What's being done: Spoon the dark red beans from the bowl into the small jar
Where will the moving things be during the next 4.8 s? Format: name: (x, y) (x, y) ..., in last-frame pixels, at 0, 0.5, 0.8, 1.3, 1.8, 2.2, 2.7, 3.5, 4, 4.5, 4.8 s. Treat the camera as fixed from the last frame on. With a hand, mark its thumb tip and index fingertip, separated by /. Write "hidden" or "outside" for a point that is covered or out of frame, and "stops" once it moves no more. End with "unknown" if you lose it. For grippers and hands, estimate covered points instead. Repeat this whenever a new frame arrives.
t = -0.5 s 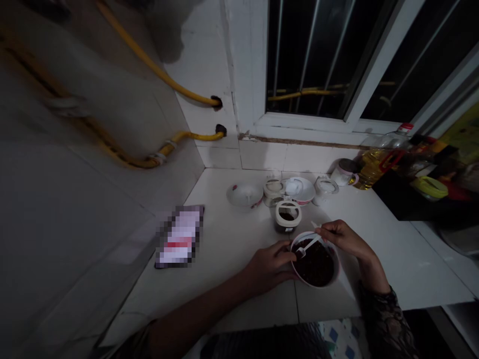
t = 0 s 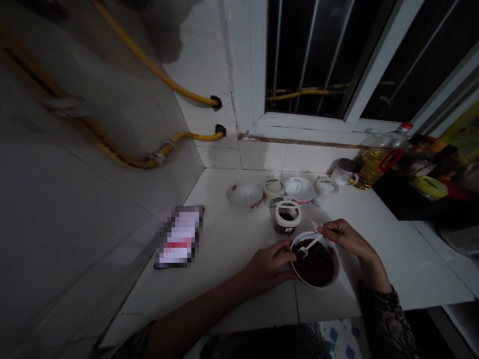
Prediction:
small white plastic spoon: (311, 244) (312, 242) (315, 231) (300, 215) (320, 247) (314, 249) (315, 247) (314, 230) (299, 216) (312, 246) (312, 246)
right hand: (316, 229)/(329, 242) (318, 227)/(331, 240) (324, 216)/(334, 230) (310, 215)/(315, 226) (323, 230)/(342, 237) (316, 238)/(327, 249) (320, 230)/(331, 244) (323, 216)/(330, 229) (309, 216)/(313, 225) (317, 234)/(334, 243) (316, 235)/(329, 246)

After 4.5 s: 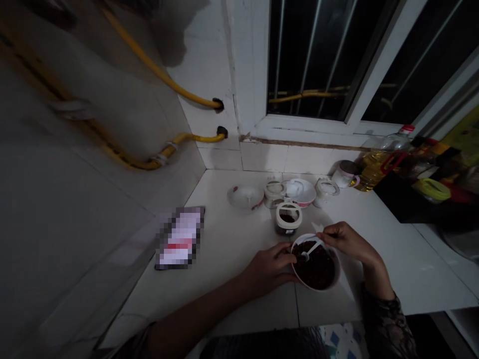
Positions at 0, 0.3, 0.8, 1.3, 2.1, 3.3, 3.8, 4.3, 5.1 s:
small white plastic spoon: (313, 248) (313, 249) (315, 249) (315, 245) (317, 237) (310, 249) (314, 248) (313, 252) (316, 242)
right hand: (318, 236)/(335, 245) (317, 237)/(330, 249) (318, 236)/(330, 249) (321, 229)/(334, 242) (326, 222)/(336, 236) (315, 236)/(328, 248) (317, 237)/(327, 250) (317, 239)/(327, 252) (324, 226)/(334, 240)

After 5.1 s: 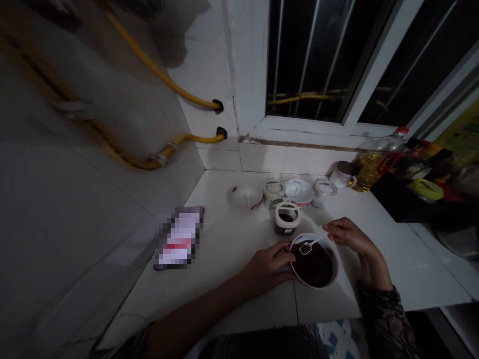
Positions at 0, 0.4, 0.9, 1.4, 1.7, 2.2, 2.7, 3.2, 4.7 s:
small white plastic spoon: (314, 241) (308, 210) (312, 214) (316, 248) (318, 246) (317, 248) (316, 240) (304, 206) (309, 244)
right hand: (322, 225)/(332, 239) (322, 203)/(324, 219) (328, 208)/(328, 221) (312, 234)/(327, 246) (317, 229)/(332, 240) (318, 227)/(331, 239) (318, 221)/(329, 234) (316, 200)/(315, 211) (312, 225)/(322, 239)

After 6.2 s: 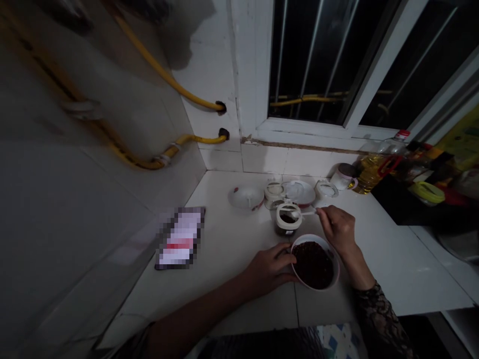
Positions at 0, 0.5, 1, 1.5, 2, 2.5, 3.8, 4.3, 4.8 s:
small white plastic spoon: (306, 213) (306, 248) (309, 247) stops
right hand: (317, 210)/(318, 218) (310, 232)/(324, 245) (310, 232)/(322, 245) (313, 228)/(325, 240) (311, 229)/(324, 240) (312, 228)/(324, 239) (313, 233)/(328, 244) (312, 233)/(321, 246) (311, 233)/(321, 245)

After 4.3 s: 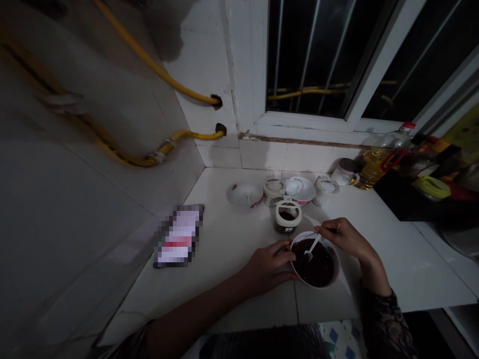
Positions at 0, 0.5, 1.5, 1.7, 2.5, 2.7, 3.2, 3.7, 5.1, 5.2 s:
small white plastic spoon: (314, 245) (312, 246) (313, 239) (314, 239) (299, 212) (311, 213) (309, 244) (311, 243) (313, 223) (311, 213)
right hand: (312, 231)/(322, 243) (312, 231)/(322, 243) (317, 221)/(331, 233) (317, 220)/(331, 233) (308, 212)/(313, 221) (325, 207)/(326, 219) (309, 230)/(322, 242) (315, 225)/(327, 239) (323, 207)/(328, 224) (324, 201)/(327, 218)

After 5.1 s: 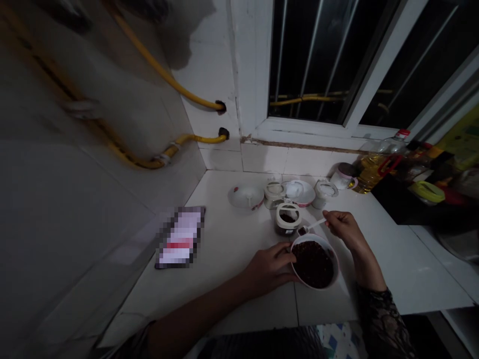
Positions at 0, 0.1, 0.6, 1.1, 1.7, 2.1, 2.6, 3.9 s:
small white plastic spoon: (313, 225) (311, 216) (309, 216) (305, 245) (305, 246) (311, 241) (311, 240) (311, 247)
right hand: (322, 210)/(327, 226) (324, 204)/(326, 221) (323, 210)/(323, 223) (310, 229)/(324, 242) (310, 231)/(322, 243) (317, 225)/(327, 239) (316, 226)/(328, 239) (313, 231)/(323, 244)

